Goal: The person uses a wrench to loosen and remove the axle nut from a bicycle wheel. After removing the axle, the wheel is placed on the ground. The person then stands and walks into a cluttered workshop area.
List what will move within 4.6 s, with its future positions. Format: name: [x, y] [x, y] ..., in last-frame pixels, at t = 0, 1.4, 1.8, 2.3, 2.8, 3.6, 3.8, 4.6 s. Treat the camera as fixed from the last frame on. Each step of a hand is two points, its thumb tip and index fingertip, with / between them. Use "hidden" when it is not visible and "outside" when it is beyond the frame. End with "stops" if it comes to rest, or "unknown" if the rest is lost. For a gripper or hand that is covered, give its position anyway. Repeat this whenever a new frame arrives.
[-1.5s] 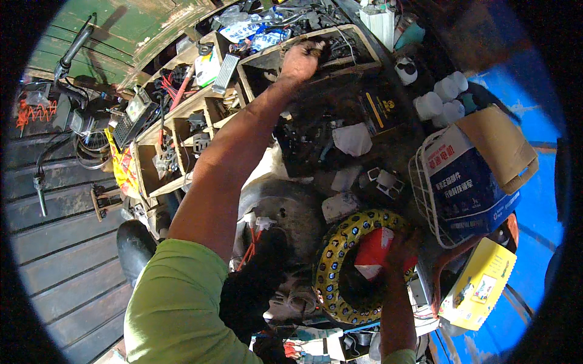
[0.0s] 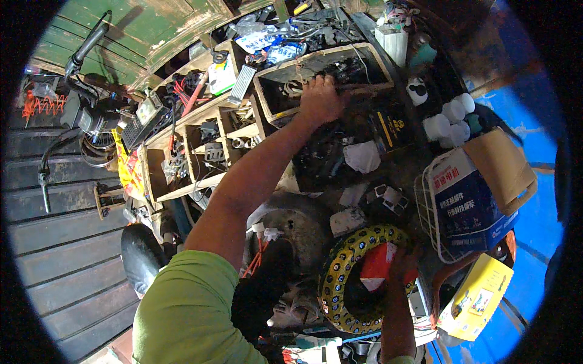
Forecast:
left hand: [351, 96]/[329, 79] [327, 71]/[323, 73] [335, 72]/[328, 73] [347, 69]/[343, 70] [330, 85]/[331, 79] [342, 100]/[336, 86] [335, 76]/[329, 77] [330, 81]/[325, 77]

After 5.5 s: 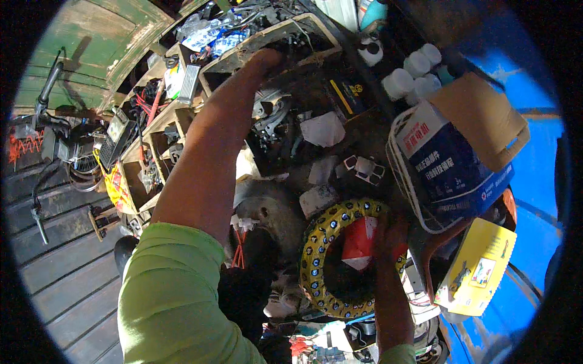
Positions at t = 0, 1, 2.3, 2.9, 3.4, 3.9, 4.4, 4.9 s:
dark metal hand tool with handle: hidden hidden hidden [255, 39] [200, 117] [236, 143] [219, 89] hidden
left hand: [285, 58]/[280, 58] [340, 93]/[331, 78] [293, 59]/[284, 48] [262, 49]/[256, 44] [187, 107]/[193, 106] [241, 153]/[241, 148] [221, 88]/[217, 80] [235, 86]/[229, 72]
right hand: [385, 219]/[400, 211] [393, 213]/[405, 205] [390, 219]/[407, 212] [392, 218]/[408, 211] [390, 215]/[404, 209] [392, 213]/[407, 207] [398, 216]/[406, 205] [390, 214]/[404, 207]

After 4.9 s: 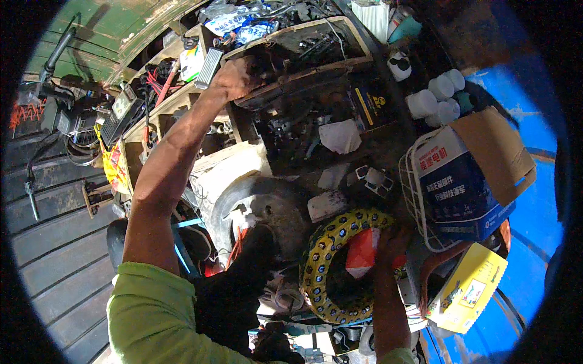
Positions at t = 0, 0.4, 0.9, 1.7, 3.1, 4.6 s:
left hand: [253, 78]/[249, 63] [313, 49]/[314, 41] [334, 51]/[340, 39] [269, 48]/[266, 34] [291, 29]/[288, 22] [305, 53]/[308, 48]

